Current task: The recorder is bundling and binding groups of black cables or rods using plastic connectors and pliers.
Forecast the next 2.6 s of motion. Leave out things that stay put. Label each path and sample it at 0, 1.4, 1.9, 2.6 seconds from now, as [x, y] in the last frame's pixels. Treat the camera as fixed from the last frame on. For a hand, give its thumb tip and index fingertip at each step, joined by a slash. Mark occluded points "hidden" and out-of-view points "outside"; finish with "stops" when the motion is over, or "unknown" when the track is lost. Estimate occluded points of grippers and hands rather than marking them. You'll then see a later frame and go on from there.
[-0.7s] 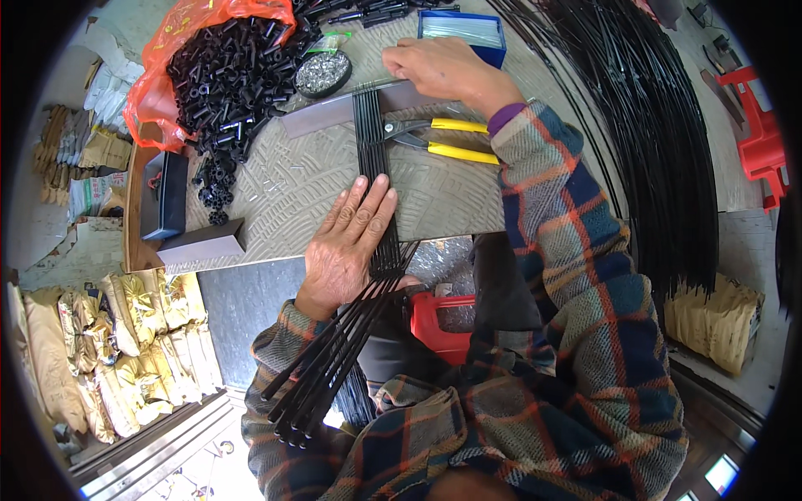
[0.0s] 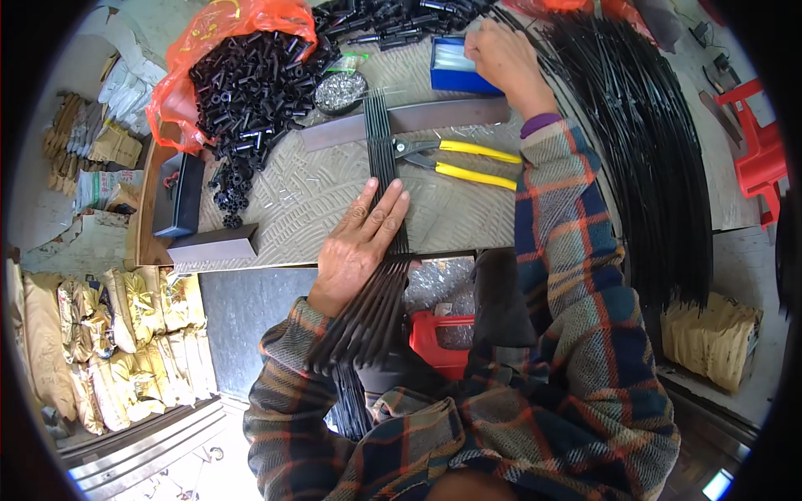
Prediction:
bundle of black rods: [395, 254] [368, 325] [364, 333] [361, 344]
left hand: [414, 261]/[406, 196] [376, 295]/[393, 255] [377, 306]/[400, 260] [396, 311]/[383, 242]
right hand: [470, 49]/[475, 51] [486, 249]/[412, 273] [452, 279]/[427, 290] [339, 326]/[312, 322]

